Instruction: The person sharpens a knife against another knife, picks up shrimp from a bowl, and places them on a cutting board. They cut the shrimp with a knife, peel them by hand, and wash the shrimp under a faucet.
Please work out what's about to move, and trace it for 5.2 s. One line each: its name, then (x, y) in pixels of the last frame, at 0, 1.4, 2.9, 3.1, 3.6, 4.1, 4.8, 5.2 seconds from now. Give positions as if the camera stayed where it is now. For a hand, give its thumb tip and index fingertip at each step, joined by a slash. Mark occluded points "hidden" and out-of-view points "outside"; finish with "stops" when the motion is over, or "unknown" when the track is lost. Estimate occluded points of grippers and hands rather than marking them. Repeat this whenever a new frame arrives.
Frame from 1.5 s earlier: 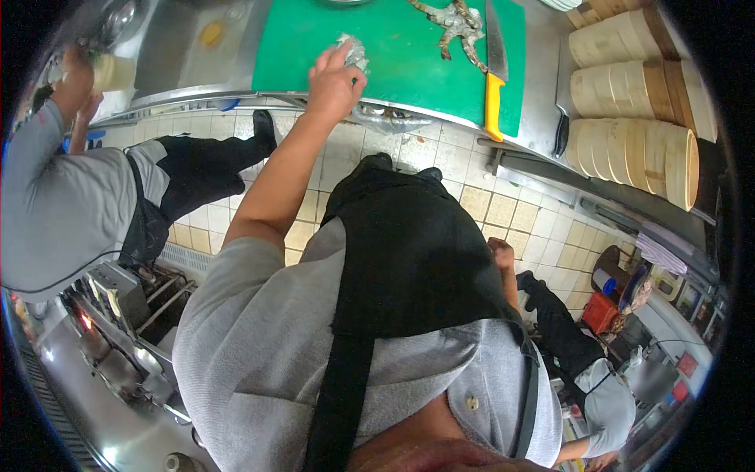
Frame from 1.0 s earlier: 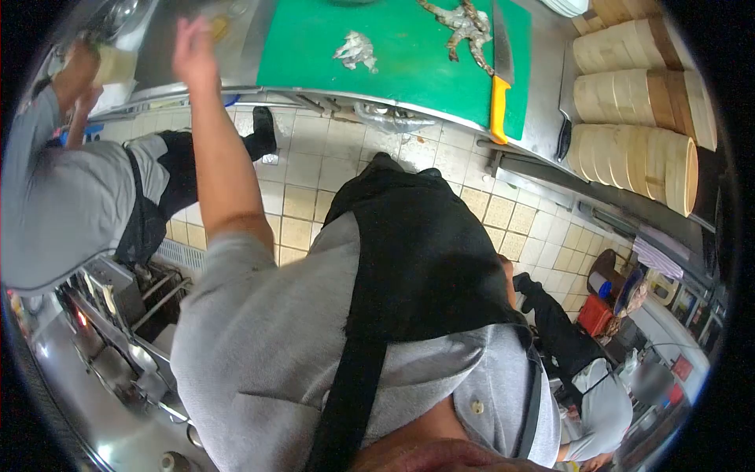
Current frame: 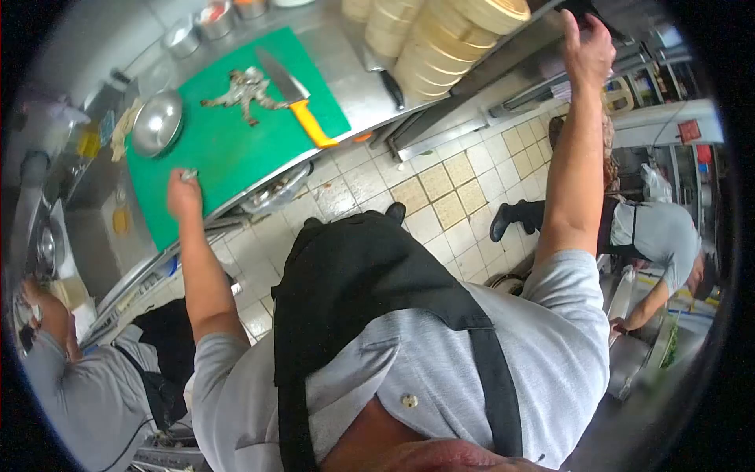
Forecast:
yellow-handled chef's knife: (296, 100) (296, 100) (296, 100) (294, 97) (298, 95) (309, 92) (316, 88) (332, 94)
stainless steel bowl: (157, 123) (157, 123) (157, 123) (157, 123) (157, 123) (124, 147) (120, 159) (133, 135)
refrigerator door: (495, 83) (579, 152) (492, 76) stops
left hand: (192, 179)/(184, 172) (486, 138)/(484, 130) (264, 309)/(259, 304) (241, 290)/(236, 285) (170, 179)/(147, 169) (119, 170)/(129, 172) (120, 187)/(120, 189) (154, 157)/(133, 147)
right hand: (568, 12)/(582, 19) (670, 193)/(659, 175) (323, 167)/(320, 147) (310, 145)/(307, 125) (298, 129)/(301, 107) (305, 125)/(313, 109) (303, 121)/(318, 106) (327, 118)/(333, 115)

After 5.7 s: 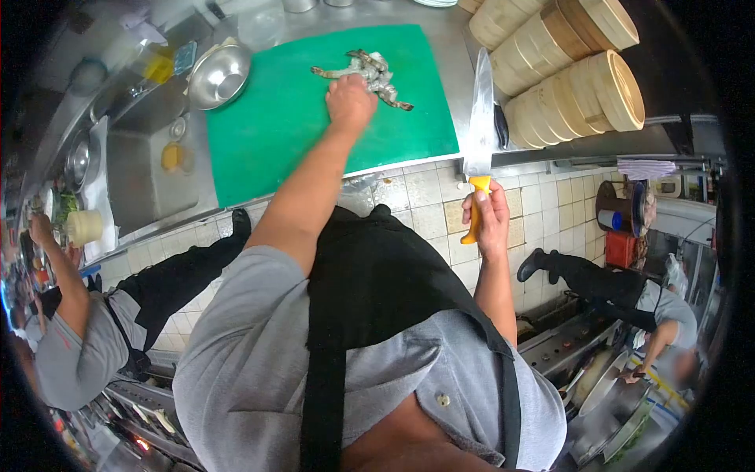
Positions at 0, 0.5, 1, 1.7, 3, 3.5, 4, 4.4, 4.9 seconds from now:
yellow-handled chef's knife: (479, 153) (408, 172) (389, 181) (388, 194) (373, 159) (362, 153) (354, 158) (351, 161) (342, 155)
raw tail-on shrimp: (357, 78) (320, 127) (319, 135) (320, 136) (332, 138) (330, 138) stops
left hand: (370, 92)/(362, 84) (316, 141)/(298, 145) (327, 125)/(315, 120) (326, 123)/(318, 119) (333, 141)/(329, 132) (333, 141)/(329, 131) (332, 143)/(326, 136) (330, 147)/(323, 140) (326, 149)/(320, 142)
right hand: (479, 192)/(479, 180) (424, 194)/(422, 167) (407, 200)/(402, 174) (409, 211)/(400, 188) (401, 187)/(392, 156) (390, 180)/(380, 149) (388, 187)/(376, 157) (385, 189)/(373, 159) (377, 182)/(364, 153)

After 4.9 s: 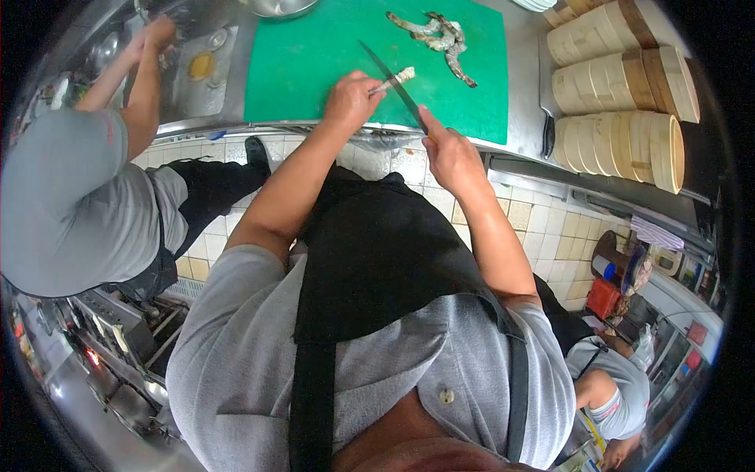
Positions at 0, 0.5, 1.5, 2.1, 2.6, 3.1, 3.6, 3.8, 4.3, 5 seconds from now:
yellow-handled chef's knife: (407, 100) (404, 109) (491, 144) (468, 153) (440, 138) (434, 145) (440, 166) (461, 151) (452, 142) (430, 108)
raw tail-on shrimp: (392, 81) (393, 81) (355, 33) (342, 37) stops
raw tail-on shrimp: (413, 27) (413, 27) (413, 27) (386, 63) (379, 69) (376, 74) (382, 70) (397, 75) stops
left hand: (381, 93)/(377, 84) (376, 97)/(372, 93) (355, 34)/(351, 18) (379, 70)/(377, 65) (390, 62)/(379, 54) (388, 61)/(380, 57) (384, 63)/(381, 55) (393, 83)/(398, 70) (393, 86)/(394, 75) (393, 88)/(390, 78)
right hand: (428, 142)/(425, 108) (427, 150)/(422, 116) (492, 182)/(504, 154) (474, 189)/(483, 160) (451, 166)/(452, 138) (449, 171)/(447, 144) (454, 194)/(452, 165) (467, 186)/(472, 156) (465, 181)/(467, 147) (446, 144)/(445, 112)

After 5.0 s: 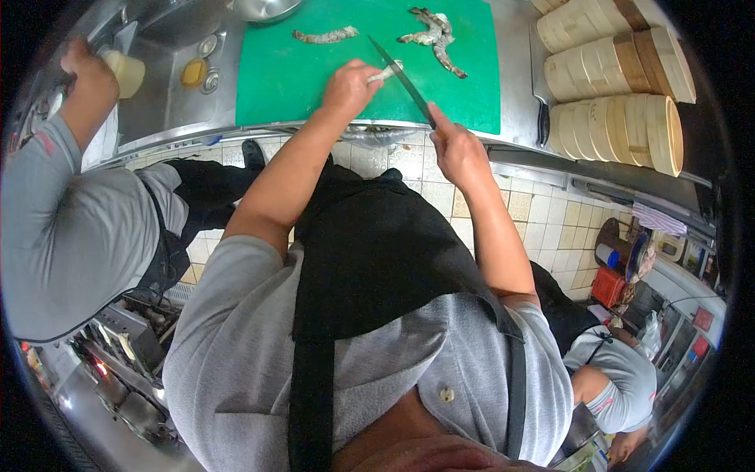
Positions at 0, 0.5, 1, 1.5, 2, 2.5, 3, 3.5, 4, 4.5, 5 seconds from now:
yellow-handled chef's knife: (419, 101) (414, 98) (409, 106) (400, 101) (396, 103) (391, 102) (390, 100) (480, 126) (481, 148) (472, 134) (437, 127)
raw tail-on shrimp: (383, 74) (382, 74) (382, 74) (382, 75) (381, 74) (382, 74) (384, 74) (309, 28) (324, 33) stops
raw tail-on shrimp: (428, 18) (428, 18) (428, 18) (428, 18) (428, 18) (428, 18) (428, 18) (428, 18) (427, 21) (370, 33) (363, 70)
left hand: (381, 84)/(378, 74) (379, 83)/(375, 72) (376, 86)/(371, 78) (369, 90)/(365, 83) (367, 91)/(361, 86) (366, 90)/(359, 86) (367, 93)/(361, 88) (326, 28)/(317, 18) (438, 49)/(426, 33) (378, 42)/(357, 45) (369, 64)/(357, 62)
right hand: (437, 136)/(434, 104) (435, 136)/(430, 104) (431, 145)/(426, 112) (424, 139)/(417, 105) (418, 140)/(412, 107) (414, 140)/(407, 105) (410, 132)/(404, 99) (482, 167)/(493, 139) (481, 187)/(495, 160) (478, 174)/(487, 146) (449, 161)/(454, 129)

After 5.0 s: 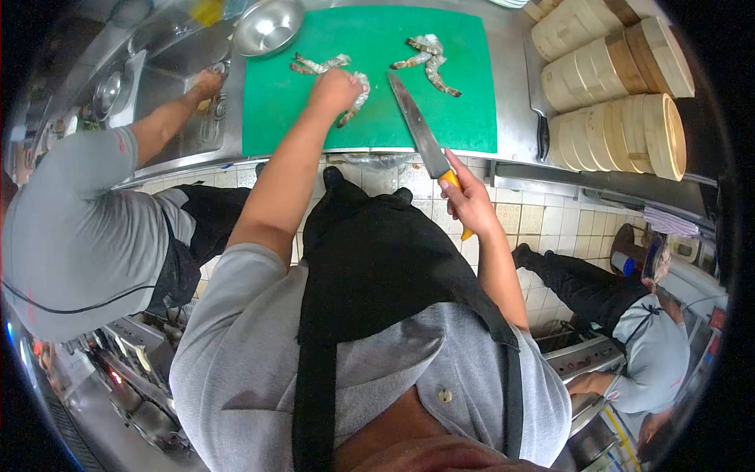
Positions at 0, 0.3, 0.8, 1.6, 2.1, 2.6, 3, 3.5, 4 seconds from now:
yellow-handled chef's knife: (429, 152) (422, 157) (418, 168) (431, 156) (417, 138) (403, 129) (396, 124) (393, 129) (388, 138)
raw tail-on shrimp: (359, 98) (361, 93) (359, 97) (377, 101) (376, 103) (374, 103) stops
left hand: (363, 92)/(352, 90) (365, 88)/(358, 82) (361, 86)/(357, 82) (374, 108)/(374, 98) (374, 110)/(372, 101) (374, 112)/(370, 103) (371, 115)/(367, 106) (365, 118)/(359, 110) (360, 124)/(355, 118)
right hand: (442, 185)/(446, 152) (434, 184)/(435, 154) (433, 195)/(430, 166) (448, 194)/(445, 161) (436, 179)/(430, 143) (424, 168)/(416, 133) (421, 165)/(412, 131) (419, 171)/(408, 136) (416, 177)/(403, 143)

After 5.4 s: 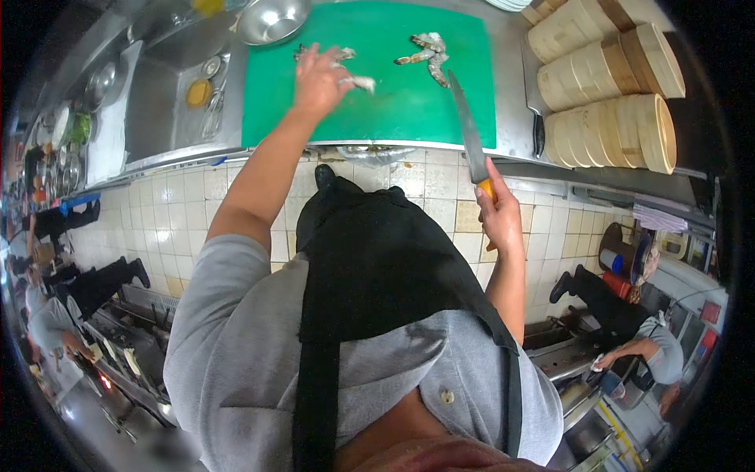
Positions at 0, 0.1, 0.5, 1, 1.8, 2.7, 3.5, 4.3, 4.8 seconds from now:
yellow-handled chef's knife: (474, 153) (475, 156) (477, 162) (450, 163) (441, 156) (435, 171) (454, 160) (434, 129) (425, 120)
raw tail-on shrimp: (357, 83) (336, 63) (334, 79) stops
raw tail-on shrimp: (419, 57) (419, 57) (421, 54) (389, 87) (385, 93) (382, 99) (408, 101) stops
left hand: (349, 87)/(347, 70) (338, 68)/(334, 51) (416, 65)/(414, 55) (367, 95)/(362, 94) (388, 91)/(383, 81) (385, 87)/(378, 83) (400, 109)/(404, 98) (401, 112)/(399, 100) (399, 114)/(393, 102)
right hand: (479, 192)/(489, 160) (480, 195)/(490, 164) (478, 198)/(489, 168) (463, 198)/(466, 166) (451, 185)/(453, 155) (450, 202)/(448, 172) (464, 201)/(470, 166) (451, 168)/(447, 134) (444, 157)/(439, 124)

